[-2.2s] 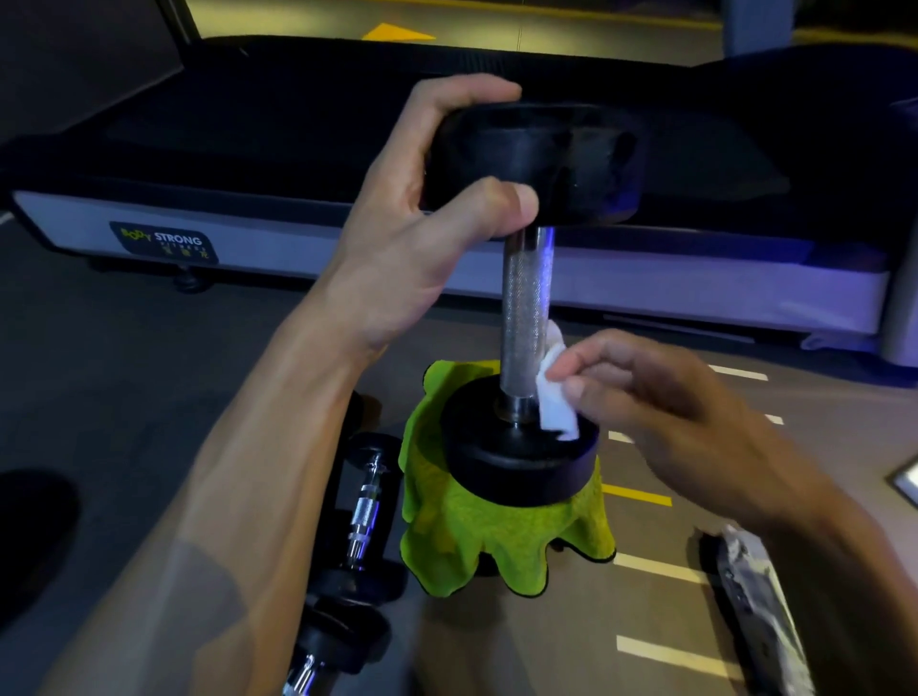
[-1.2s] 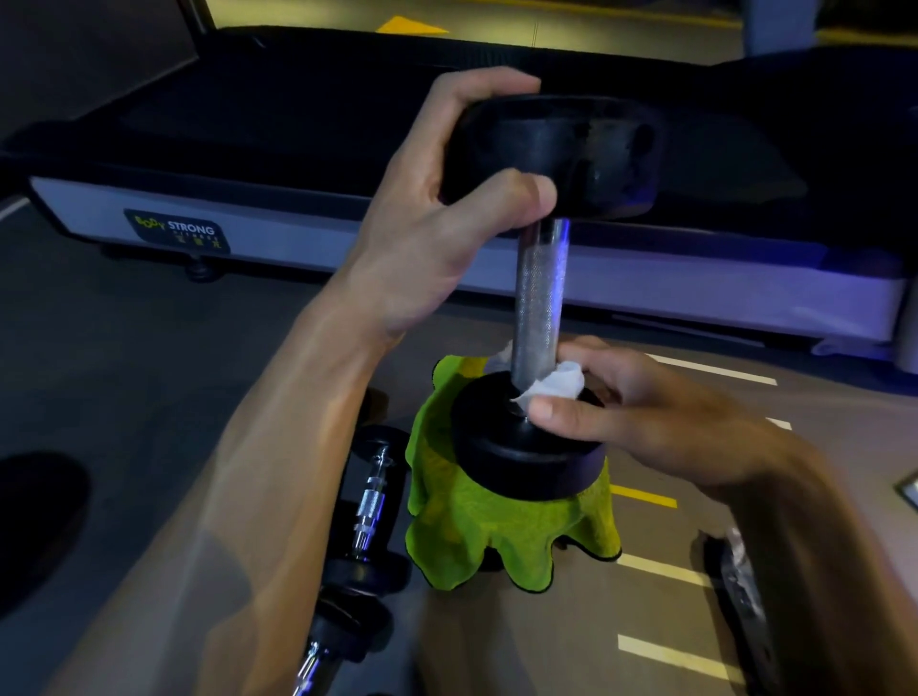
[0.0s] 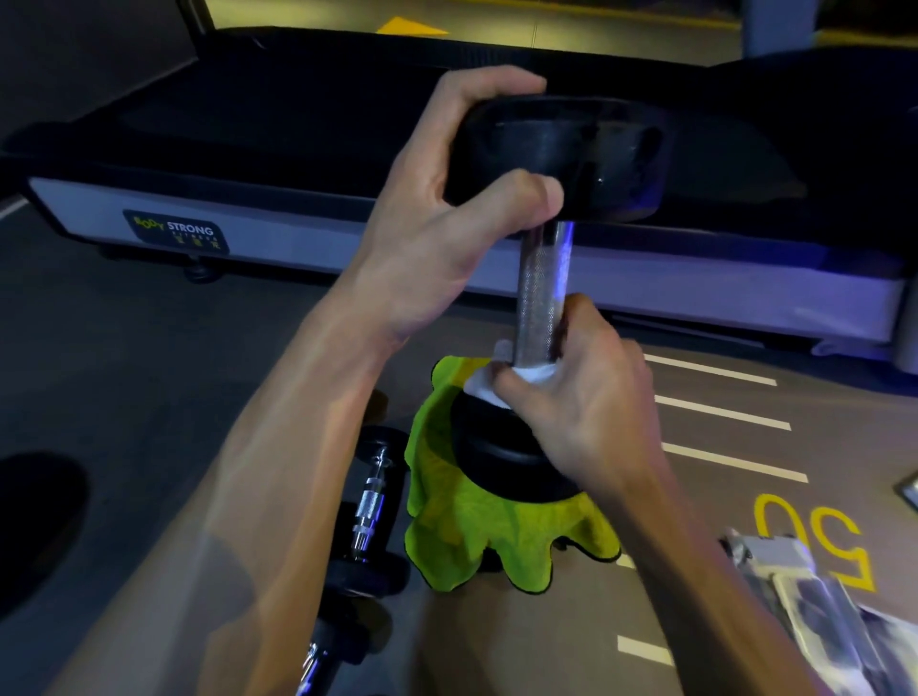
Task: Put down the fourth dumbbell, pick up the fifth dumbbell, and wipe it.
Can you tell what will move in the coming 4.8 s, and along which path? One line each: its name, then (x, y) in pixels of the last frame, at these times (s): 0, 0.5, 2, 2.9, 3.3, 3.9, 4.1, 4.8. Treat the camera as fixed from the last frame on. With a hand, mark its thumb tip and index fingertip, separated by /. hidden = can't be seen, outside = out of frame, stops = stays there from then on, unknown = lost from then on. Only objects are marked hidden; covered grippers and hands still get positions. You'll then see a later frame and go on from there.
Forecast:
white wet wipe: (502, 380) (515, 394) (497, 392) (515, 339) (536, 338) (555, 294) (551, 324) (561, 282)
right hand: (483, 372)/(529, 345) (492, 399)/(515, 360) (475, 382)/(541, 381) (505, 335)/(539, 307) (539, 317)/(564, 289) (564, 309)/(566, 279) (562, 341)/(545, 309) (569, 313)/(539, 290)

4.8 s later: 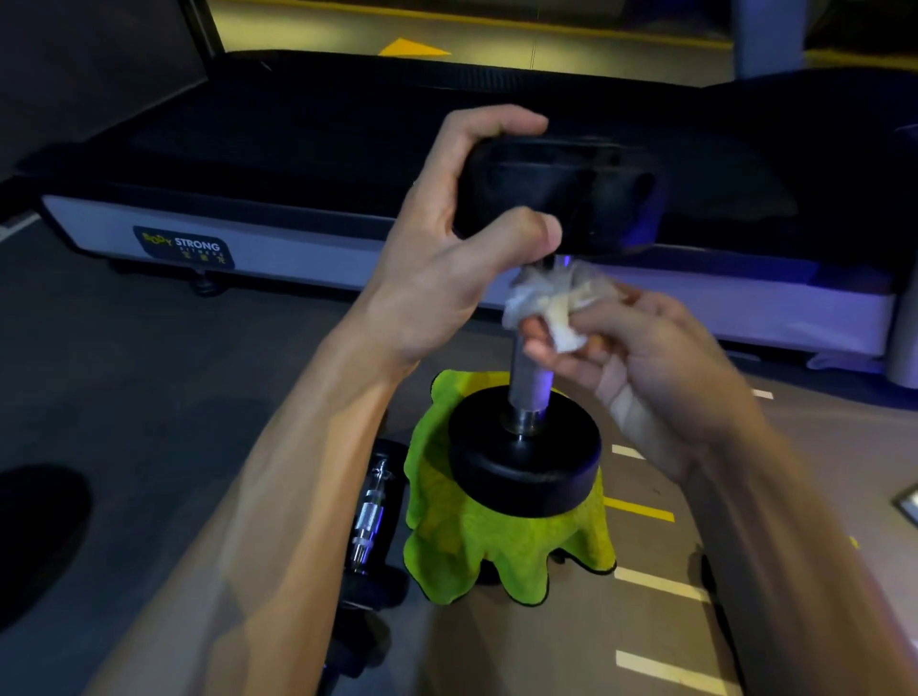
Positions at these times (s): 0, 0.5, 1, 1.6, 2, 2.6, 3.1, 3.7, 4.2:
black dumbbell with chrome handle: (536, 327) (534, 325) (535, 325) (538, 325) (539, 318) (583, 330) (583, 322) (574, 318) (573, 317)
white wet wipe: (554, 301) (552, 297) (552, 301) (519, 296) (525, 290) (654, 286) (664, 292) (581, 296) (588, 332)
left hand: (547, 225)/(537, 135) (538, 225)/(530, 135) (531, 218)/(528, 131) (550, 216)/(524, 130) (573, 218)/(524, 119) (700, 242)/(649, 125) (670, 216)/(619, 112) (650, 204)/(599, 105) (662, 208)/(607, 108)
right hand: (561, 331)/(532, 309) (551, 318)/(530, 289) (562, 313)/(549, 290) (541, 295)/(566, 272) (517, 279)/(540, 265) (573, 287)/(600, 274) (616, 288)/(641, 289) (633, 307)/(608, 290) (615, 263)/(584, 294)

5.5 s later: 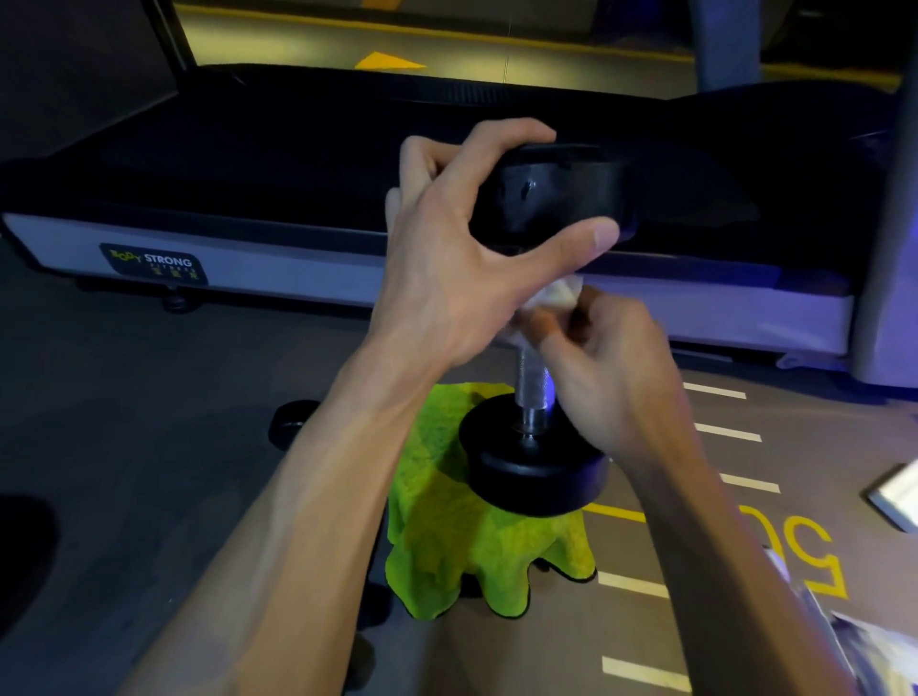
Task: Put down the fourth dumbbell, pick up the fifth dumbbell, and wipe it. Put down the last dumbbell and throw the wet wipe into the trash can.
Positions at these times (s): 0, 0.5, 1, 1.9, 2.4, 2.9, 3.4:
black dumbbell with chrome handle: (536, 337) (526, 331) (459, 334) (39, 621) (137, 624) stops
white wet wipe: (548, 301) (516, 399) (494, 403) (288, 565) (286, 576) (257, 607) (90, 644)
left hand: (613, 230)/(558, 134) (565, 267)/(485, 138) (458, 351)/(484, 356) (56, 604)/(55, 653) (143, 617)/(117, 648) (205, 591)/(193, 606) (85, 668)/(84, 645)
right hand: (517, 306)/(526, 331) (509, 413)/(500, 396) (499, 406)/(470, 402) (295, 552)/(293, 522) (293, 570)/(295, 546) (281, 598)/(274, 573) outside

